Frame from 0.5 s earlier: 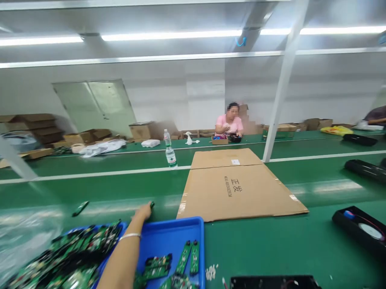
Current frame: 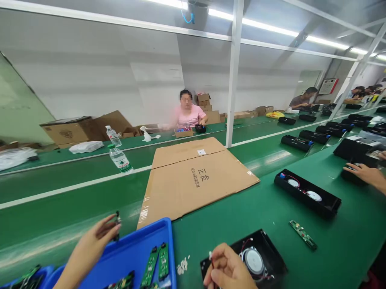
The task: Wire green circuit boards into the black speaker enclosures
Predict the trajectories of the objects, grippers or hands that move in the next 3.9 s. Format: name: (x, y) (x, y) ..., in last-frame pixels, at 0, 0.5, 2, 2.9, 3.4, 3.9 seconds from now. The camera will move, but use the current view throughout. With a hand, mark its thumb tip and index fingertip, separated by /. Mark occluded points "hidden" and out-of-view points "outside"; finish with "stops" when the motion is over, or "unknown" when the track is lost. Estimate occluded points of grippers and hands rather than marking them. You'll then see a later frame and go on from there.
green circuit board: (117, 225) outside outside outside (251, 274) (223, 265)
left hand: (122, 225)/(116, 221) outside outside outside outside/(232, 272) outside/(198, 276)
right hand: (212, 274)/(208, 266) outside outside outside unknown

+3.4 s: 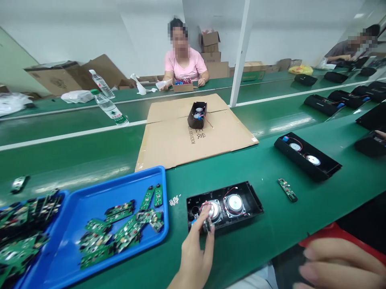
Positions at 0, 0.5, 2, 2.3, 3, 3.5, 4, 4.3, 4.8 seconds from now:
black speaker enclosure: (224, 207) (224, 207) (224, 207) (224, 207) (224, 207) (224, 207) (224, 207) (212, 211) (211, 210)
green circuit board: (206, 222) (181, 217) (188, 214) (189, 212) (195, 216) (193, 215) (195, 215) (187, 220) (187, 219)
left hand: (214, 227)/(209, 210) (186, 219)/(179, 210) (190, 213)/(189, 208) (191, 211)/(191, 210) (195, 219)/(200, 212) (195, 218)/(200, 214) (196, 217)/(201, 215) (192, 216)/(192, 219) (192, 217)/(191, 217)

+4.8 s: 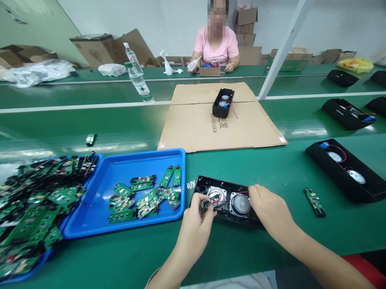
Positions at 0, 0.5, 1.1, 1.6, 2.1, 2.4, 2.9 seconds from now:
green circuit board: (206, 206) (208, 201) (213, 199) (213, 199) (215, 199) stops
left hand: (212, 205)/(210, 204) (210, 198)/(207, 200) (215, 197)/(213, 197) (217, 200)/(216, 200) (218, 199)/(218, 200) (219, 202)/(219, 203) (219, 203)/(222, 203)
right hand: (259, 195)/(253, 200) (238, 208)/(231, 213) (227, 199)/(224, 203) (226, 201)/(228, 209) (227, 201)/(227, 209) (226, 203)/(224, 202) (222, 200)/(220, 196)

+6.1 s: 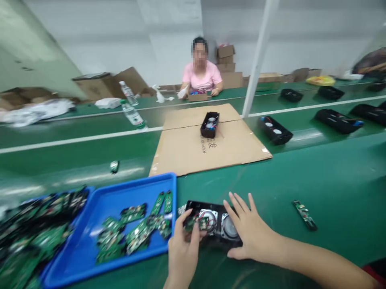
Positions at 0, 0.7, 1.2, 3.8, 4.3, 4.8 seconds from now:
black speaker enclosure: (216, 224) (299, 197) (339, 184) (325, 194) stops
green circuit board: (199, 225) (287, 191) (329, 175) hidden hidden hidden
green circuit board: (115, 166) (115, 166) (115, 166) (148, 271) (179, 276) (189, 275)
left hand: (197, 222)/(190, 211) (195, 197)/(196, 190) (207, 137)/(203, 129) outside/(130, 269) outside/(154, 280) outside

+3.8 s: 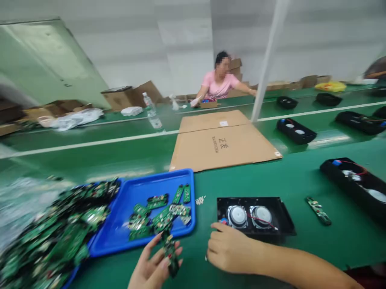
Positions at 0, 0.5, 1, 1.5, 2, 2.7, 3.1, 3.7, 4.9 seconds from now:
green circuit board: (170, 252) (198, 258) (207, 258) (210, 252) (205, 255) (211, 269) (234, 239) (217, 233) (231, 227)
left hand: (173, 257)/(164, 236) (188, 267)/(184, 245) (196, 259)/(187, 253) (195, 262)/(191, 243) (193, 261)/(193, 247) (218, 267)/(216, 250) (246, 229)/(241, 219) (231, 220)/(225, 214) (235, 218)/(239, 207)
right hand: (209, 254)/(216, 259) (213, 249)/(206, 255) (208, 254)/(203, 256) (205, 248)/(204, 259) (204, 249)/(202, 260) (243, 222)/(239, 219) (277, 221)/(267, 227) (244, 212)/(238, 213) (241, 212)/(237, 212)

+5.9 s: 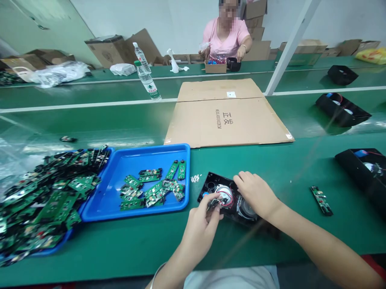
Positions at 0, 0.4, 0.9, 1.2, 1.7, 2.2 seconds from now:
green circuit board: (213, 205) (212, 203) (211, 204) (214, 200) (224, 198) (229, 201)
left hand: (220, 206)/(223, 196) (214, 205)/(218, 196) (217, 202)/(216, 203) (220, 199)/(217, 192) (227, 199)/(223, 191) (229, 203)/(232, 196)
right hand: (242, 185)/(239, 187) (247, 186)/(242, 188) (246, 198)/(239, 195) (238, 205)/(236, 206) (238, 201)/(237, 206) (241, 204)/(242, 211)

